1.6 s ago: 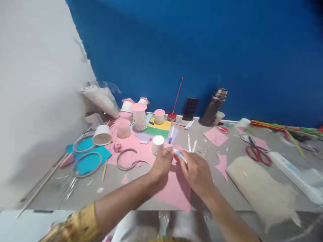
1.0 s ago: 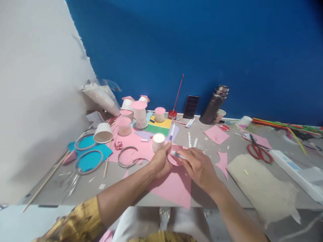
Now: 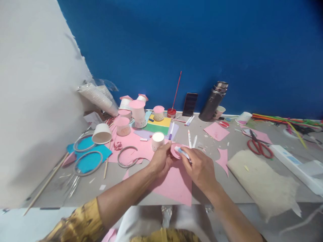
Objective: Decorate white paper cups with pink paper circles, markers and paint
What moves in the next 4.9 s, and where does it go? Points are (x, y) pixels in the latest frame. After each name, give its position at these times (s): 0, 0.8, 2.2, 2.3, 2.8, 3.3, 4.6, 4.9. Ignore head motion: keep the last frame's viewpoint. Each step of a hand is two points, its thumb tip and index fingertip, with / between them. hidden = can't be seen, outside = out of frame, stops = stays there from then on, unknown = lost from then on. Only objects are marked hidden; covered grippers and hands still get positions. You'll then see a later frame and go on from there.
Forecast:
left hand: (174, 141)/(177, 145) (177, 142)/(177, 149) (179, 146)/(176, 151) (179, 147)/(176, 151) (176, 144)/(178, 144) (175, 146)/(179, 149) (181, 154)/(186, 152) (182, 155)/(185, 154)
right hand: (182, 153)/(180, 150) (182, 156)/(177, 154) (181, 154)/(179, 151) (180, 156)/(177, 153) (186, 156)/(184, 153) (183, 154)/(180, 151) (189, 155)/(186, 151) (187, 155)/(185, 152)

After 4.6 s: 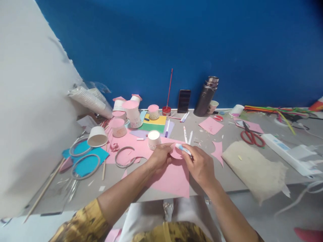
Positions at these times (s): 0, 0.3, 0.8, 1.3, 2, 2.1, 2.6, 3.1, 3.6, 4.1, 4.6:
white and blue glue stick: (184, 149) (183, 150) (181, 154) (183, 151) (187, 152) (192, 148) (177, 152) (178, 150) (178, 149) (191, 138) (191, 119)
pink paper circle: (177, 151) (176, 152) (175, 149) (175, 151) (175, 151) (174, 150) (172, 152) (172, 148) (172, 148) (173, 148) (141, 122)
left hand: (177, 150)/(181, 147) (177, 150)/(181, 150) (174, 151)/(178, 148) (174, 155)/(177, 146) (172, 156)/(179, 146) (172, 156)/(177, 144) (175, 150)/(176, 146) (175, 145)/(177, 146) (175, 144)/(177, 141) (172, 141)/(175, 141) (139, 117)/(140, 115)
right hand: (184, 150)/(181, 146) (183, 150)/(180, 147) (183, 155)/(178, 153) (183, 151)/(180, 149) (187, 152)/(182, 150) (192, 150)/(188, 147) (181, 153)/(176, 150) (179, 149)/(177, 147) (179, 148)/(177, 147) (194, 140)/(191, 136) (193, 121)/(191, 118)

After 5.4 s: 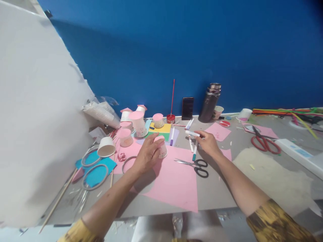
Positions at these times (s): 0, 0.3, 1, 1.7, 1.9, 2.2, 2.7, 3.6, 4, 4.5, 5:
pink paper circle: (159, 140) (161, 141) (158, 144) (161, 144) (160, 143) (161, 143) (162, 143) (160, 143) (158, 141) (160, 150) (160, 150)
white patterned paper cup: (161, 150) (161, 150) (161, 150) (161, 151) (161, 150) (161, 150) (162, 151) (161, 151) (161, 149) (172, 134) (159, 137)
left hand: (158, 149)/(165, 142) (161, 148)/(165, 139) (165, 150)/(160, 130) (163, 149)/(166, 140) (162, 146)/(164, 139) (163, 146)/(165, 139) (163, 146)/(165, 140) (164, 152)/(162, 133) (161, 143)/(162, 134) (165, 154)/(163, 138) (163, 144)/(155, 132)
right hand: (196, 136)/(193, 132) (198, 136)/(196, 132) (190, 140)/(189, 132) (162, 154)/(166, 152) (161, 153)/(167, 153) (161, 153)/(166, 153) (162, 154)/(166, 153) (157, 154)/(165, 152) (161, 154)/(164, 152) (172, 138)/(175, 136) (185, 135)/(184, 136)

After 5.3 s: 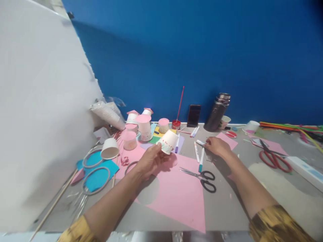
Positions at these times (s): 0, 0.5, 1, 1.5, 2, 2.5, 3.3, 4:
white and blue glue stick: (202, 144) (202, 138) (179, 145) (185, 143) (183, 140) (178, 144) (184, 146) (181, 152)
white patterned paper cup: (168, 143) (167, 148) (167, 155) (167, 157) (161, 151) (160, 150) (163, 154) (164, 154)
left hand: (163, 142)/(169, 144) (158, 143)/(168, 145) (159, 144)/(163, 153) (159, 144)/(165, 151) (159, 146)/(166, 151) (155, 144)/(162, 150) (157, 142)/(158, 151) (156, 143)/(158, 152)
right hand: (205, 145)/(207, 144) (203, 135)/(202, 135) (180, 145)/(180, 145) (186, 137)/(186, 142) (187, 141)/(185, 139) (181, 145)/(180, 143) (186, 146)/(185, 147) (183, 152)/(181, 152)

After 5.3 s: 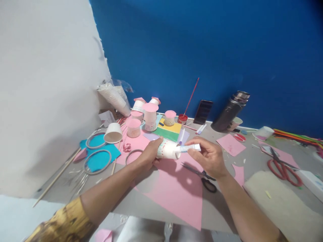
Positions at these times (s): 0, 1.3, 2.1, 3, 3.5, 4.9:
white and blue glue stick: (188, 148) (187, 153) (192, 142) (191, 146) (192, 141) (184, 151)
white patterned paper cup: (168, 150) (165, 146) (170, 151) (170, 150) (169, 150) (163, 144)
left hand: (163, 137)/(164, 147) (162, 138)/(165, 145) (166, 138)/(167, 146) (165, 136)/(171, 139) (166, 136)/(170, 143) (159, 134)/(161, 141)
right hand: (189, 150)/(185, 147) (188, 157)/(180, 154) (193, 141)/(191, 143) (193, 139)/(195, 147) (194, 140)/(191, 138) (185, 153)/(178, 150)

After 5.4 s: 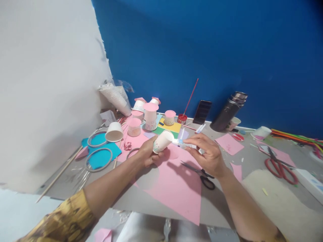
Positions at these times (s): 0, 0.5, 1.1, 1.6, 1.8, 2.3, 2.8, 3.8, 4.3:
white and blue glue stick: (185, 144) (188, 142) (191, 149) hidden hidden hidden hidden (190, 152) hidden
pink paper circle: hidden hidden (173, 152) (173, 152) (173, 152) (171, 153) (179, 139) (171, 137) (177, 147)
white patterned paper cup: (164, 142) (165, 148) (159, 137) (160, 138) (161, 138) (161, 138) (164, 142) (164, 146) (169, 154)
left hand: (163, 137)/(165, 143) (168, 143)/(170, 151) (154, 131)/(161, 134) (155, 131)/(162, 134) (155, 131)/(162, 135) (156, 133)/(162, 135) (159, 134)/(165, 139) (160, 136)/(168, 141) (169, 141)/(175, 148)
right hand: (187, 147)/(182, 142) (191, 144)/(187, 141) (193, 150)/(191, 148) (186, 146)/(182, 146) (179, 148)/(176, 148) (172, 159)/(170, 147) (185, 141)/(181, 142) (185, 143)/(183, 136) (183, 143)/(169, 139)

